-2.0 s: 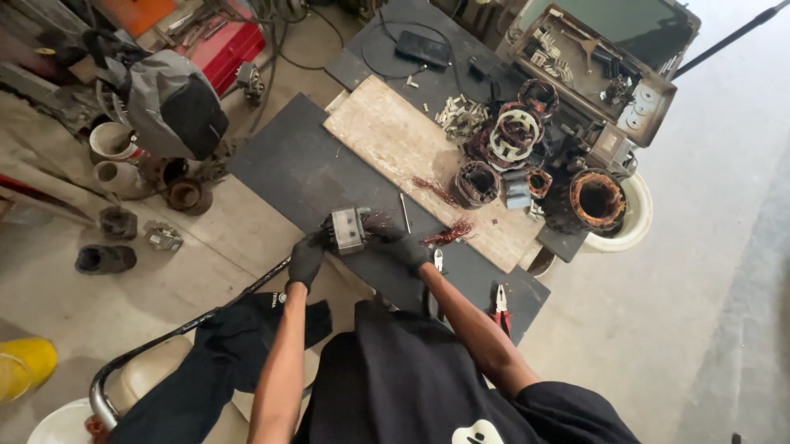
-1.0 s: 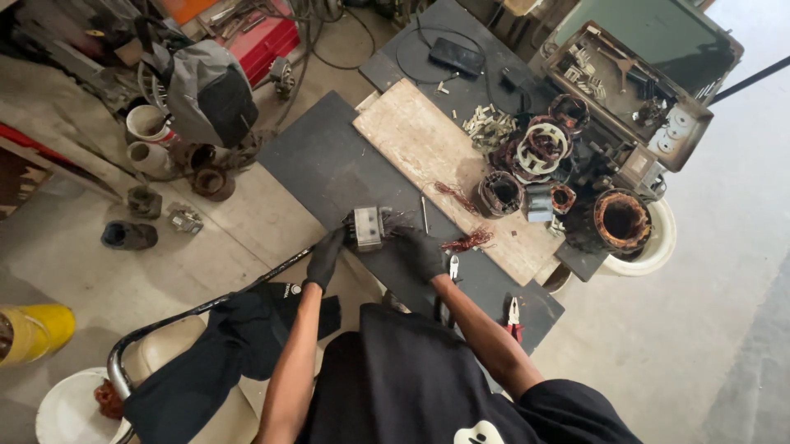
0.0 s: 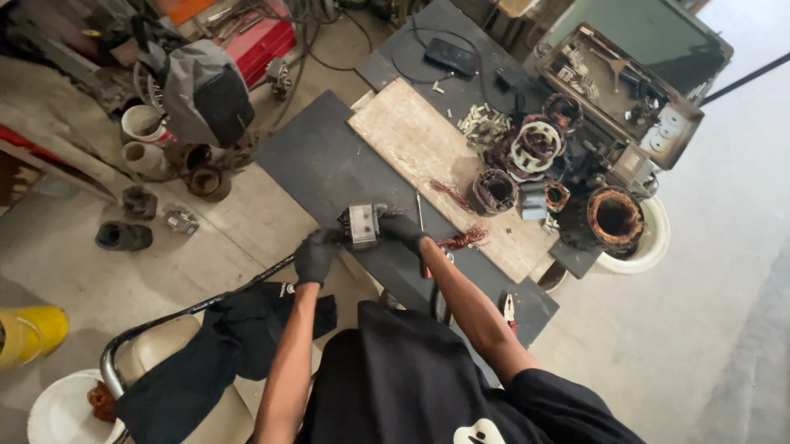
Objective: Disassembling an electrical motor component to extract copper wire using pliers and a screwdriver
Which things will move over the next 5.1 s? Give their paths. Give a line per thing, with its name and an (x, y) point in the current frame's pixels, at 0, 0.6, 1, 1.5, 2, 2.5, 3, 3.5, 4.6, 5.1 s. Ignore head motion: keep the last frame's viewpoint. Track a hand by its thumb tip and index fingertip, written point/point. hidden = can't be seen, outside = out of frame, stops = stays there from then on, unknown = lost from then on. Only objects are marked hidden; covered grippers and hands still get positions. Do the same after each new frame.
bundle of copper wire: (463, 239) (463, 239) (463, 239) (463, 239) (463, 239) (463, 239) (463, 239) (463, 239) (521, 269) outside
left hand: (340, 237)/(334, 235) (340, 225)/(343, 221) (340, 219)/(342, 221) (333, 233)/(334, 227) (333, 241)/(336, 234) (342, 225)/(345, 224) (340, 230)/(343, 228) (332, 237)/(337, 232) (379, 274)/(376, 274) (461, 423)/(465, 408)
right hand: (373, 220)/(374, 217) (372, 242)/(385, 226) (374, 237)/(379, 227) (377, 224)/(384, 217) (374, 221)/(377, 216) (375, 238)/(380, 227) (384, 238)/(386, 225) (414, 225)/(414, 209) (518, 262)/(513, 267) outside

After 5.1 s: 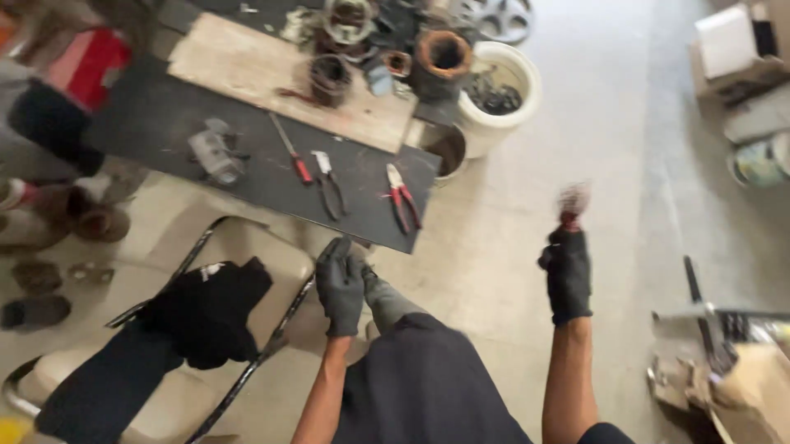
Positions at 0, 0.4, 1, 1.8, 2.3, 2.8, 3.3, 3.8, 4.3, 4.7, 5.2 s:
bundle of copper wire: (570, 212) (607, 334) outside outside (678, 420) outside outside (724, 421) outside outside outside
left hand: (351, 252)/(347, 238) (566, 349)/(573, 319) (644, 439)/(663, 443) outside outside outside outside outside (544, 439)/(566, 443) outside outside
right hand: (550, 237)/(556, 226) (603, 362)/(590, 366) outside outside (706, 441)/(696, 440) outside outside (764, 406)/(766, 412) outside outside outside

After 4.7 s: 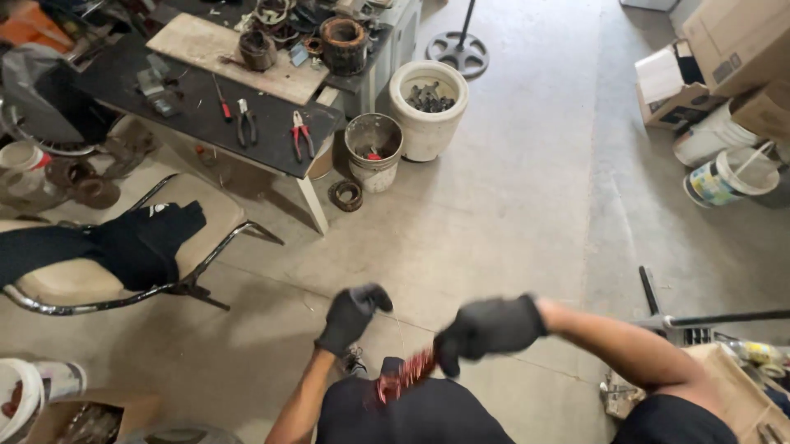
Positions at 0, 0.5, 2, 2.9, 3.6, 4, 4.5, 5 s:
bundle of copper wire: (407, 374) (417, 292) (388, 265) (394, 265) (421, 244) (413, 217) (394, 341) (415, 308)
left hand: (376, 303)/(389, 305) (381, 298)/(398, 306) (341, 272)/(354, 270) (294, 246)/(304, 267) (375, 303)/(382, 318) (362, 310)/(381, 317) (371, 300)/(383, 303) (372, 286)/(381, 293)
right hand: (453, 340)/(464, 353) (445, 291)/(444, 299) (439, 285)/(424, 285) (443, 267)/(440, 265) (470, 252)/(469, 269) (445, 236)/(448, 254) (439, 308)/(446, 320) (444, 322)/(445, 330)

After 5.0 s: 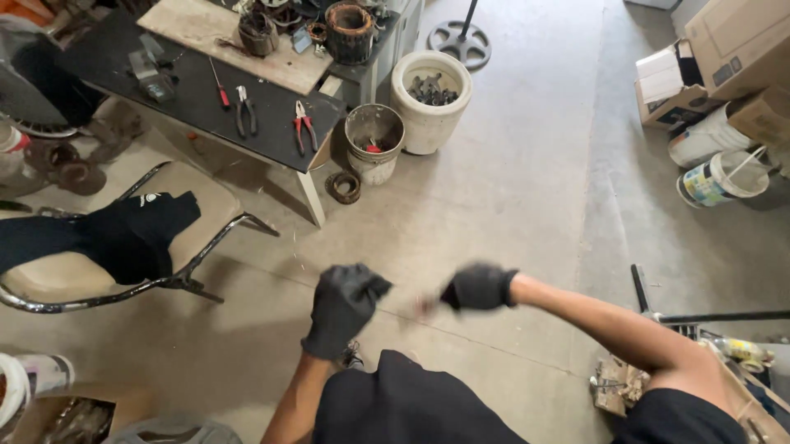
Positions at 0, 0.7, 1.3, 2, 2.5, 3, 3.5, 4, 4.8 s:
bundle of copper wire: (423, 307) (419, 298) (395, 335) (403, 226) (397, 315) (377, 178) (343, 276) (309, 146) (301, 88)
left hand: (381, 285)/(390, 292) (368, 270)/(377, 280) (356, 277)/(367, 289) (367, 279)/(377, 289) (353, 253)/(370, 261) (342, 251)/(357, 258) (299, 221)/(311, 224) (284, 198)/(291, 193) (229, 52)/(236, 49)
right hand: (453, 322)/(454, 329) (444, 299)/(447, 310) (458, 277)/(462, 302) (437, 223)/(435, 238) (429, 316)/(440, 326) (410, 212)/(405, 220) (366, 260)/(382, 271) (340, 149)/(335, 170) (315, 76)/(320, 84)

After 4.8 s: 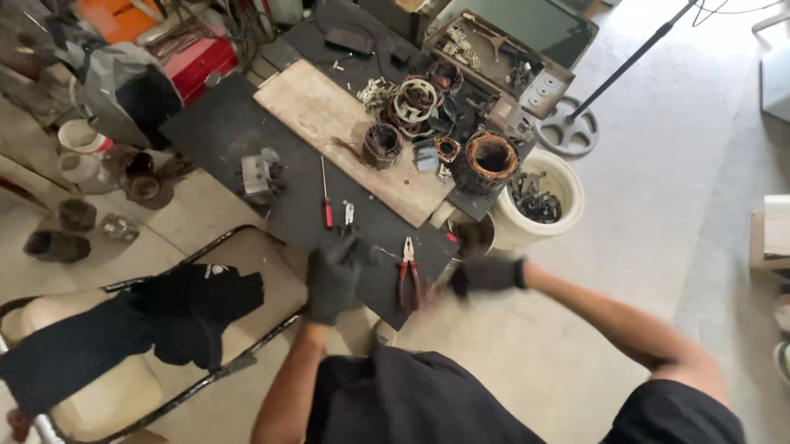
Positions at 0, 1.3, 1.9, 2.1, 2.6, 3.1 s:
bundle of copper wire: (432, 291) (361, 191) (350, 251) (352, 246) (340, 212) (330, 214)
left hand: (371, 263)/(380, 262) (338, 222)/(352, 215) (349, 226)/(353, 224) (348, 225)/(347, 221) (339, 219)/(323, 225) (329, 203)/(322, 213)
right hand: (452, 281)/(457, 296) (402, 189)/(396, 193) (379, 244)/(398, 257) (385, 243)/(396, 252) (367, 231)/(369, 240) (350, 234)/(364, 224)

